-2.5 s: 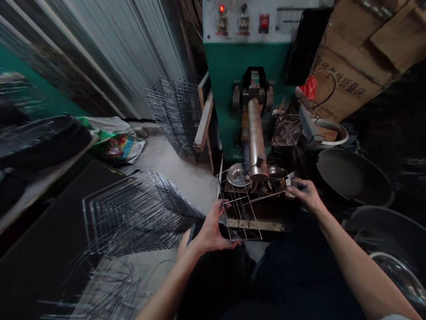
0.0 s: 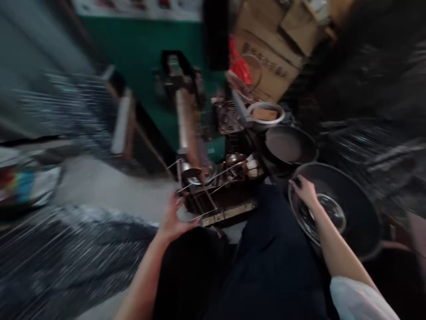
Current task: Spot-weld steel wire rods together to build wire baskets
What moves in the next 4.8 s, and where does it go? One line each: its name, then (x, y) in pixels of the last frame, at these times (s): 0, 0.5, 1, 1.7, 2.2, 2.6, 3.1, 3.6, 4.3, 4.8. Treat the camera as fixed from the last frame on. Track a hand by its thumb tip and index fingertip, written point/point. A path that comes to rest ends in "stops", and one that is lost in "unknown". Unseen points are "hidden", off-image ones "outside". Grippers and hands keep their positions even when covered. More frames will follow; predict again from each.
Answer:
rectangular wire basket: (192, 192) (194, 194) (195, 199) (204, 215) (203, 213) (202, 211) (202, 210) (201, 207) (211, 239) (203, 226)
curved steel wire rod: (223, 182) (231, 178) (228, 181) (231, 189) (222, 186) (220, 183) (219, 180) (219, 179) hidden hidden
curved steel wire rod: hidden hidden (356, 158) (235, 197) (227, 195) (226, 192) (227, 189) (227, 188) hidden hidden
left hand: (202, 217)/(182, 192) (201, 212)/(187, 193) (203, 222)/(187, 200) (206, 245)/(186, 213) (206, 242)/(188, 209) (206, 237)/(184, 205) (205, 235)/(184, 202) (204, 229)/(190, 199) (154, 278)/(171, 216) (204, 262)/(185, 225)
right hand: (291, 182)/(292, 181) (300, 217)/(302, 217) (369, 179)/(362, 180) (245, 173)/(259, 178) (235, 174)/(252, 176) (234, 172)/(251, 173) (234, 169)/(250, 171) (234, 167)/(250, 170) (252, 198)/(251, 192) (251, 200)/(254, 199)

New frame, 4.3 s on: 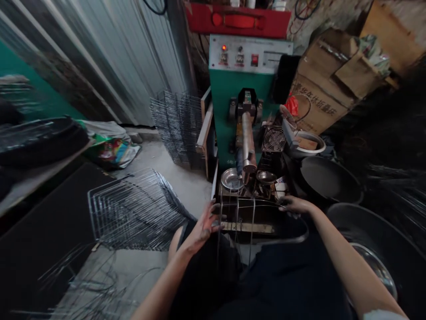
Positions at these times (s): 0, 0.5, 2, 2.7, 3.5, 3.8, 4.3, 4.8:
rectangular wire basket: (237, 231) (231, 219) (238, 204) (239, 201) (236, 192) (235, 190) (237, 191) (265, 268)
left hand: (205, 231)/(215, 199) (229, 247)/(220, 211) (235, 223)/(226, 192) (234, 221)/(228, 191) (233, 210)/(226, 187) (234, 208)/(227, 184) (235, 209)/(227, 186) (219, 269)/(222, 252)
right hand: (278, 211)/(277, 207) (276, 213)/(278, 215) (264, 180)/(274, 185) (271, 188)/(272, 188) (258, 179)/(266, 185) (259, 178)/(266, 183) (260, 178)/(267, 184) (301, 203)/(298, 196)

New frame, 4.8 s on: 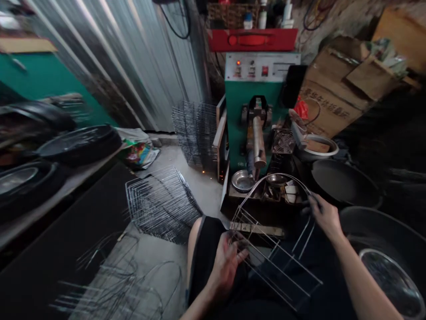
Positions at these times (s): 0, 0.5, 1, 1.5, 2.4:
rectangular wire basket: (274, 256) (279, 299) (277, 294) (271, 273) (276, 269)
left hand: (233, 250)/(235, 238) (243, 212)/(242, 209) (247, 201)/(248, 203) (243, 186)/(246, 188) (243, 185)/(245, 188)
right hand: (310, 200)/(307, 194) (278, 210)/(275, 213) (274, 202)/(273, 203) (269, 187)/(271, 193) (268, 185)/(270, 191)

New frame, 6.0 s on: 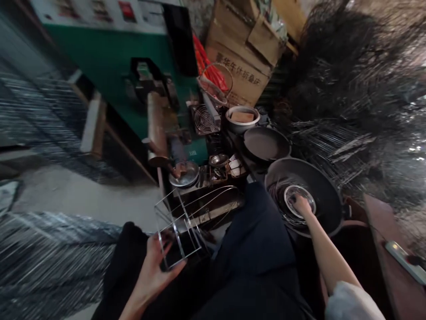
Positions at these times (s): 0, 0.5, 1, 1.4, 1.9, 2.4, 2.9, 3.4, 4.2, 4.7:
rectangular wire basket: (178, 228) (180, 225) (165, 215) (156, 218) (151, 219) (141, 218) (138, 213) (135, 205) (146, 215) (97, 224)
short steel wire rod: hidden hidden (278, 183) (191, 187) (183, 183) (179, 183) (178, 181) (183, 175) hidden hidden
left hand: (184, 254)/(170, 231) (183, 254)/(167, 228) (173, 242)/(151, 217) (161, 248)/(141, 220) (153, 247)/(135, 218) (151, 246)/(129, 219) (147, 241)/(130, 216) (143, 232)/(124, 205) (142, 245)/(123, 218) (66, 258)/(60, 218)
right hand: (289, 196)/(291, 199) (290, 204)/(294, 208) (278, 181)/(277, 182) (197, 184)/(192, 186) (190, 187)/(180, 187) (184, 186)/(176, 186) (182, 182)/(177, 183) (184, 174)/(185, 175) unknown

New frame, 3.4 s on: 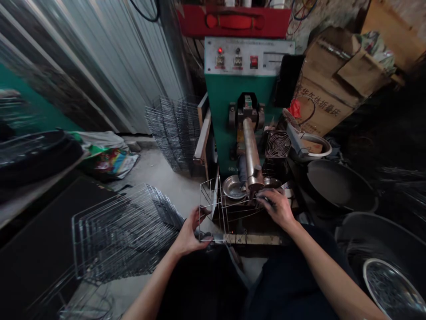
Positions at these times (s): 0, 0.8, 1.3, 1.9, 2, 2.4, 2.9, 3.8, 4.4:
rectangular wire basket: (213, 212) (214, 223) (208, 230) (212, 214) (209, 215) (192, 215) (181, 209) (184, 198) (185, 185)
short steel wire rod: hidden hidden hidden (258, 214) (256, 211) (252, 209) (253, 203) (259, 200) (258, 192)
left hand: (211, 239)/(202, 207) (208, 253)/(199, 218) (195, 257)/(188, 213) (214, 258)/(198, 209) (209, 258)/(195, 210) (185, 253)/(180, 205) (163, 247)/(169, 203) (183, 234)/(169, 192) (183, 209)/(175, 174)

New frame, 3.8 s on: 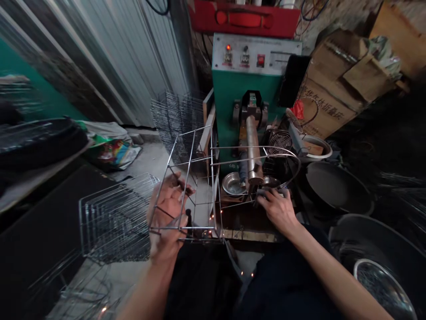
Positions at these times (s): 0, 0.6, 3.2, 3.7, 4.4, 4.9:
rectangular wire basket: (188, 187) (189, 175) hidden hidden hidden hidden
rectangular wire basket: hidden hidden (237, 241) (236, 222) (224, 222) (228, 219)
curved steel wire rod: hidden hidden outside (364, 212) (283, 210) (272, 211)
left hand: (188, 214)/(176, 177) (188, 193)/(181, 162) (238, 265)/(224, 229) (236, 254)/(225, 221) (226, 255)/(213, 219) (228, 253)/(218, 217)
right hand: (266, 199)/(258, 200) (261, 191)/(255, 190) (373, 287)/(378, 286) (374, 219)/(360, 215) (300, 209)/(309, 222) (284, 206)/(298, 217)

